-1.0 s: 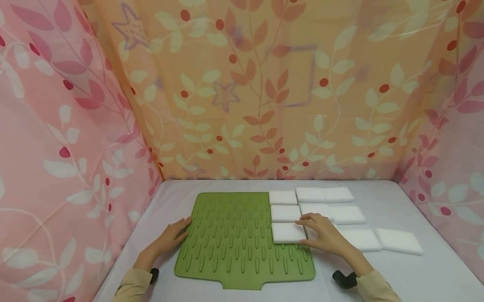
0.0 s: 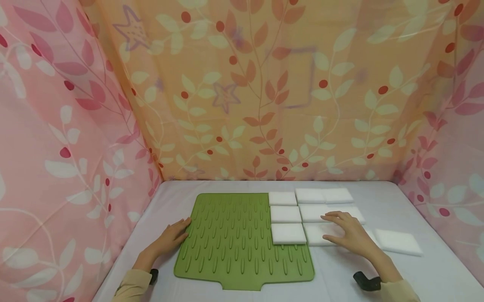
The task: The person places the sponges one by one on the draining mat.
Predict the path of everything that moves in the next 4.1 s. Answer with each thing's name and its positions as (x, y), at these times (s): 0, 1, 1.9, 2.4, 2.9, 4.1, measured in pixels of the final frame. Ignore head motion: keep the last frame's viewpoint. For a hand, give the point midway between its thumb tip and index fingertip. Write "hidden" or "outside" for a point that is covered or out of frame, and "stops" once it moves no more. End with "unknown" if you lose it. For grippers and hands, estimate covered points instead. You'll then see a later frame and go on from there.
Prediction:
right hand: (323, 229) (356, 231) (385, 238) (394, 242) (399, 243) (406, 241)

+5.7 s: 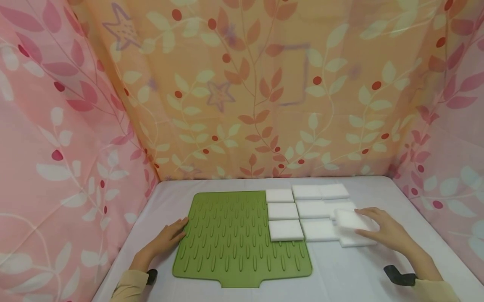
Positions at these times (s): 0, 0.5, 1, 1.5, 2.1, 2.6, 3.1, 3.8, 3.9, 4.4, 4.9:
white rectangular sponge: (355, 221) (341, 223) (329, 226) (319, 230) (303, 240) (294, 251) stops
right hand: (357, 223) (343, 226) (330, 228) (318, 231) (302, 242) (293, 253) (290, 256) (291, 254) (293, 252) (305, 247) (318, 242)

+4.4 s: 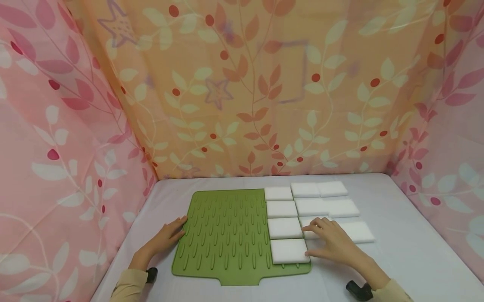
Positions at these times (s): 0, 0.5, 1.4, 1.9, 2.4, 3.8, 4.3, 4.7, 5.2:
white rectangular sponge: (356, 232) (356, 232) (356, 232) (356, 232) (354, 233) (357, 224) (345, 217) (336, 213) (325, 210)
right hand: (304, 244) (317, 240) (342, 237) (352, 235) (357, 233) (362, 226) (351, 220) (341, 216) (330, 212)

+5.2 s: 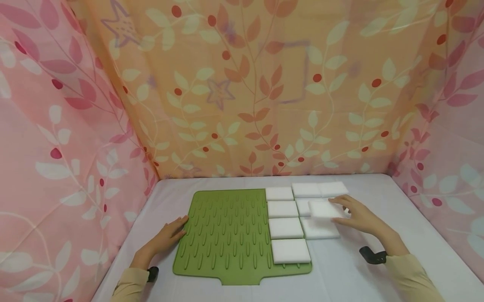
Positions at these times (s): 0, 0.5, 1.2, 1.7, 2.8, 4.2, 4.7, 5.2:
white rectangular sponge: (327, 210) (318, 207) (303, 201) (291, 202) (268, 198) (252, 191) stops
right hand: (331, 212) (323, 209) (307, 202) (294, 202) (271, 198) (256, 192) stops

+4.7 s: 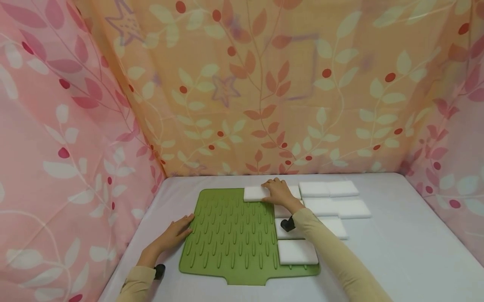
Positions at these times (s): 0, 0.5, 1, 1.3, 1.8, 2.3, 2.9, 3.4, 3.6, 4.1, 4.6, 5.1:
right hand: (260, 194) (260, 194) (268, 190) (273, 189) (283, 187) (293, 186) (306, 185) (318, 187) (322, 189) (333, 194) (341, 200) (348, 207)

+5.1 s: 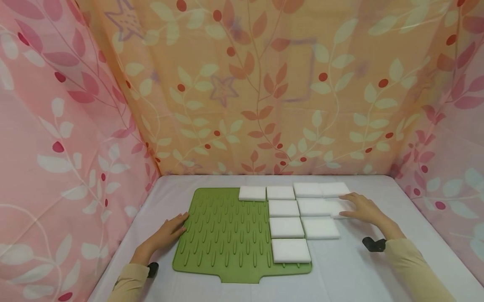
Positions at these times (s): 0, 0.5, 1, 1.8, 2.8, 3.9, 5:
white rectangular sponge: (341, 208) (342, 208) (343, 208) (345, 202) (325, 196) (300, 195) (269, 199)
right hand: (341, 207) (345, 210) (349, 209) (348, 204) (328, 198) (301, 195) (270, 200)

